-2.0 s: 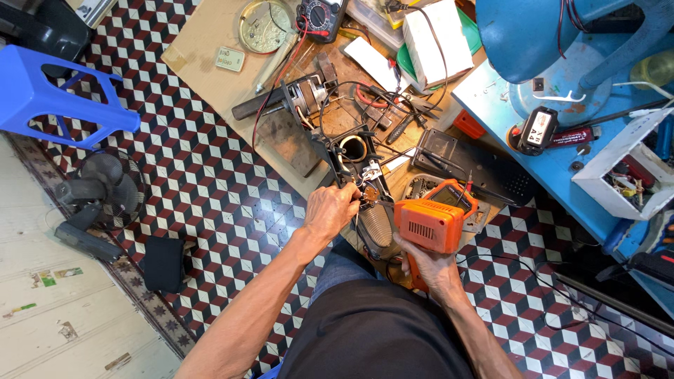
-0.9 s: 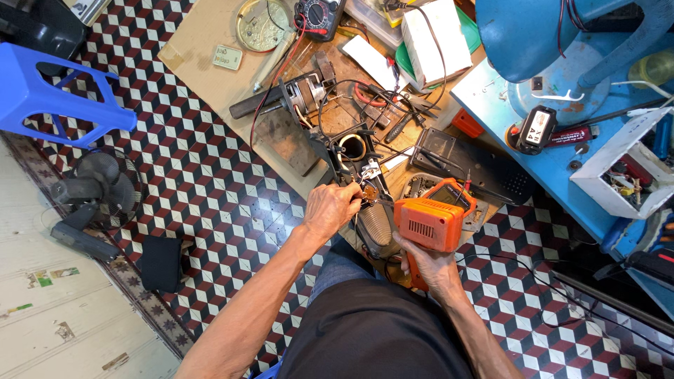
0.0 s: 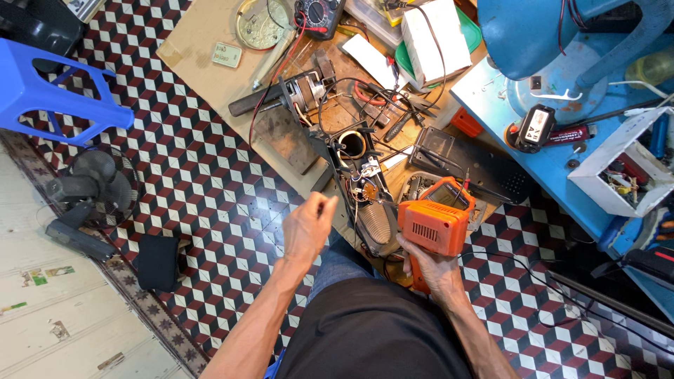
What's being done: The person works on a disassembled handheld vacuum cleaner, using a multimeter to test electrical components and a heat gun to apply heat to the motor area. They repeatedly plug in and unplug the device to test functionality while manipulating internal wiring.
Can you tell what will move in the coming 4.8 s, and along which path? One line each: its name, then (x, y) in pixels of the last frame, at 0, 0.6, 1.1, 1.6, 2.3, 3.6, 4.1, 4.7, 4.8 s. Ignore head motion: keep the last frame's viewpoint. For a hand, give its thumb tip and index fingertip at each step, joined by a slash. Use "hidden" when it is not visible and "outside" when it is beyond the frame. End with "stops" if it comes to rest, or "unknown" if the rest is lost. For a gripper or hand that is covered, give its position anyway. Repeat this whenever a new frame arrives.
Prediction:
orange soldering gun: (432, 228) (427, 224) (434, 230) (431, 230) (430, 228) (429, 228) (438, 227) (444, 223) (445, 224)
left hand: (335, 202)/(328, 203) (364, 210)/(354, 198) (363, 209)/(354, 200) (361, 206)/(355, 197) (356, 208)/(354, 198) (358, 206)/(354, 197) (366, 222)/(359, 207) (354, 182)/(350, 167) (361, 180)/(357, 163)
right hand: (401, 243)/(405, 241) (396, 240)/(401, 238) (403, 243)/(408, 239) (400, 245)/(404, 244) (400, 244)/(403, 244) (400, 244)/(403, 242) (407, 242)/(412, 238) (411, 234)/(414, 230) (412, 235)/(414, 230)

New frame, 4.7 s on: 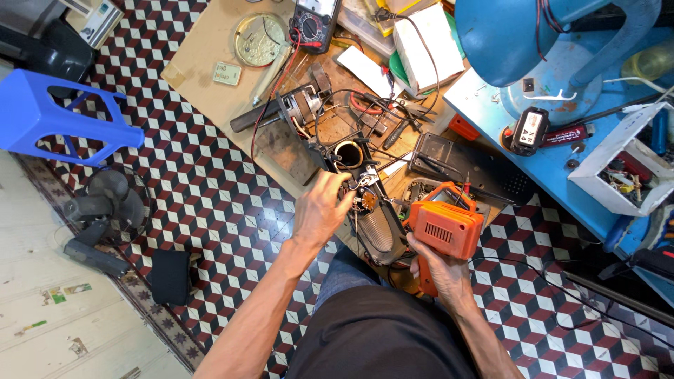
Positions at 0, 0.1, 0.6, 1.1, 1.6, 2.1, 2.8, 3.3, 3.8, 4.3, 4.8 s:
orange soldering gun: (445, 230) (447, 230) (437, 215) (432, 208) (430, 207) (429, 208) (425, 208) (436, 208) (436, 204) stops
left hand: (352, 192)/(348, 177) (360, 190)/(354, 173) (361, 184)/(360, 179) (356, 184)/(353, 184) (361, 184)/(355, 184) (361, 185)/(355, 184) (358, 188)/(353, 186) (362, 192)/(355, 188) (366, 177)/(362, 179) stops
right hand: (413, 242)/(416, 237) (413, 242)/(416, 237) (404, 227)/(406, 228) (400, 221)/(400, 218) (396, 222)/(400, 221) (398, 223)/(401, 220) (394, 223)/(399, 222) (404, 223)/(407, 220) stops

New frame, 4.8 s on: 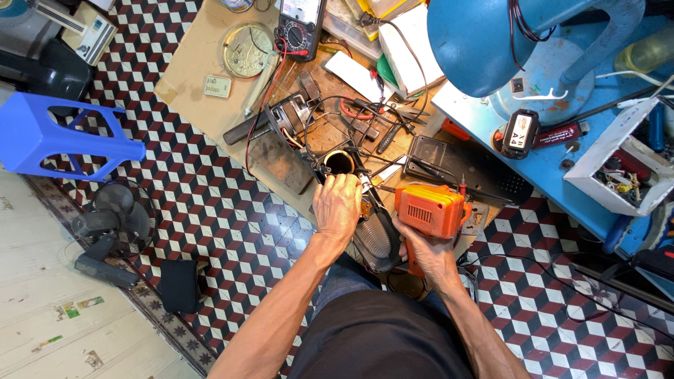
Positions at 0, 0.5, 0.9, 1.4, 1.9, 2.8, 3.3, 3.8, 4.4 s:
orange soldering gun: (429, 212) (428, 211) (428, 211) (428, 211) (451, 230) outside outside stops
black fan base with attached motor and wiring: (349, 184) (348, 184) (348, 184) (348, 184) (349, 188) (362, 234) (362, 234) (341, 204) (307, 211)
left hand: (359, 186)/(355, 185) (362, 186)/(358, 185) (361, 184)/(357, 183) (362, 184)/(358, 183) (354, 194)/(351, 189) (346, 230)/(342, 212) (311, 232)/(307, 218) (289, 183)/(288, 175) (280, 157)/(284, 154)
right hand: (399, 228)/(401, 226) (400, 228)/(402, 225) (398, 228)/(401, 226) (398, 227)/(401, 225) (417, 242)/(431, 223) outside unknown

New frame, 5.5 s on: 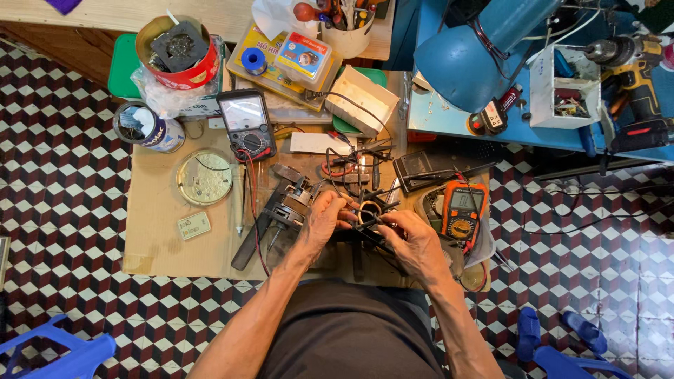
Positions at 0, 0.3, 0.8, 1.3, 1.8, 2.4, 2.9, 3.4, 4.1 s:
black fan base with attached motor and wiring: (381, 228) (380, 227) (381, 230) (381, 223) (381, 217) (383, 208) (387, 177) (390, 177) (389, 187)
left hand: (340, 198)/(345, 206) (345, 207)/(343, 205) (357, 221)/(353, 207) (297, 215)/(307, 211) (308, 206)/(310, 201) (330, 244)/(332, 236) (338, 227)/(339, 225) (344, 216)/(348, 218) (347, 225)/(352, 224)
right hand: (381, 230)/(383, 220) (372, 235)/(375, 229) (420, 246)/(420, 235) (385, 254)/(411, 207) (376, 242)/(389, 190) (371, 214)/(392, 179) (383, 171)/(395, 173) (384, 175)/(395, 179) (386, 184)/(396, 184)

